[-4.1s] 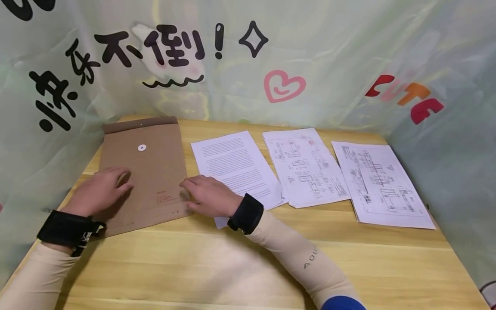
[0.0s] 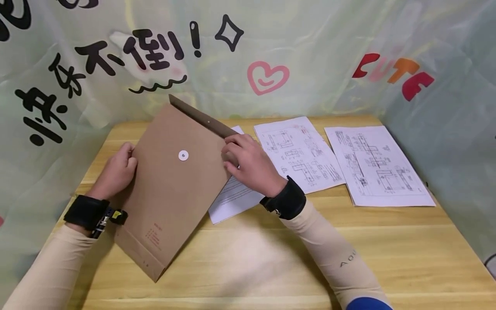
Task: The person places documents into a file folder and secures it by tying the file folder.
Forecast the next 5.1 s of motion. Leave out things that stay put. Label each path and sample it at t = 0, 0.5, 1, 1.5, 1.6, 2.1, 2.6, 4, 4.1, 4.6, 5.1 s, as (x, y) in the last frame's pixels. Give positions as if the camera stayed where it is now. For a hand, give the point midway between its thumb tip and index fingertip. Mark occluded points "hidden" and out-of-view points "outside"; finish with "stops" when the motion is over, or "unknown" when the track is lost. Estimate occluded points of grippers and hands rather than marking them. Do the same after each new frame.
brown kraft file folder: (168, 182) (181, 187) (184, 195) (181, 195) (180, 194) (178, 193) (173, 196) (164, 200) stops
left hand: (143, 155) (163, 151) (178, 153) (197, 146) (205, 148) (232, 165) (229, 169) (189, 153) (186, 152) (194, 156) (211, 166)
right hand: (234, 158) (245, 149) (249, 161) (244, 166) (243, 167) (242, 168) (240, 172) (235, 186) (235, 186) (234, 187) (231, 180)

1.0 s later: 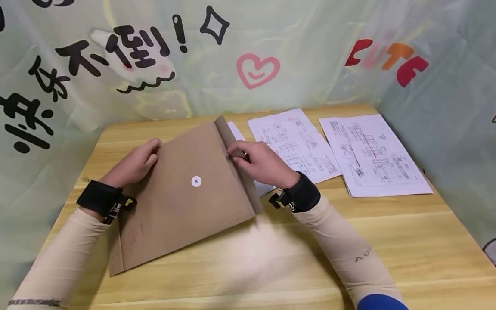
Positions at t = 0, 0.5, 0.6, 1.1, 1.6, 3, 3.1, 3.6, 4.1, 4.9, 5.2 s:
brown kraft file folder: (176, 195) (172, 195) (171, 195) (168, 194) (163, 197) (153, 202) (151, 202) (152, 204) (153, 204) (130, 214) (125, 216)
left hand: (168, 153) (187, 145) (195, 146) (223, 163) (219, 168) (176, 153) (173, 152) (182, 156) (201, 165) (190, 170) (187, 172)
right hand: (240, 158) (236, 163) (234, 164) (233, 166) (231, 170) (228, 184) (228, 184) (226, 185) (223, 178) (231, 180) (231, 180)

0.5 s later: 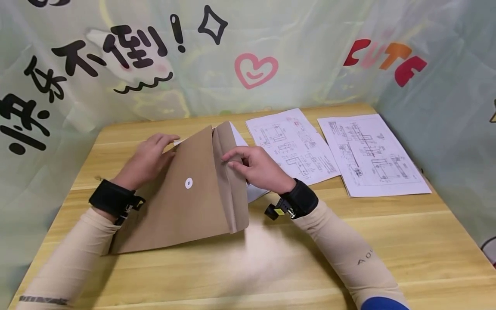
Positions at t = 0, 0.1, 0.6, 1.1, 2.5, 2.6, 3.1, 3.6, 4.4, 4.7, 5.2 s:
brown kraft file folder: (171, 196) (169, 196) (166, 195) (161, 198) (151, 203) (149, 203) (150, 205) (151, 205) (128, 215) (122, 218) (120, 218)
left hand: (185, 145) (193, 147) (222, 164) (218, 168) (174, 154) (171, 153) (180, 157) (199, 166) (189, 171) (185, 173) (195, 168)
right hand: (234, 164) (233, 164) (232, 166) (230, 170) (226, 185) (226, 184) (224, 186) (221, 179) (230, 180) (229, 181) (241, 173)

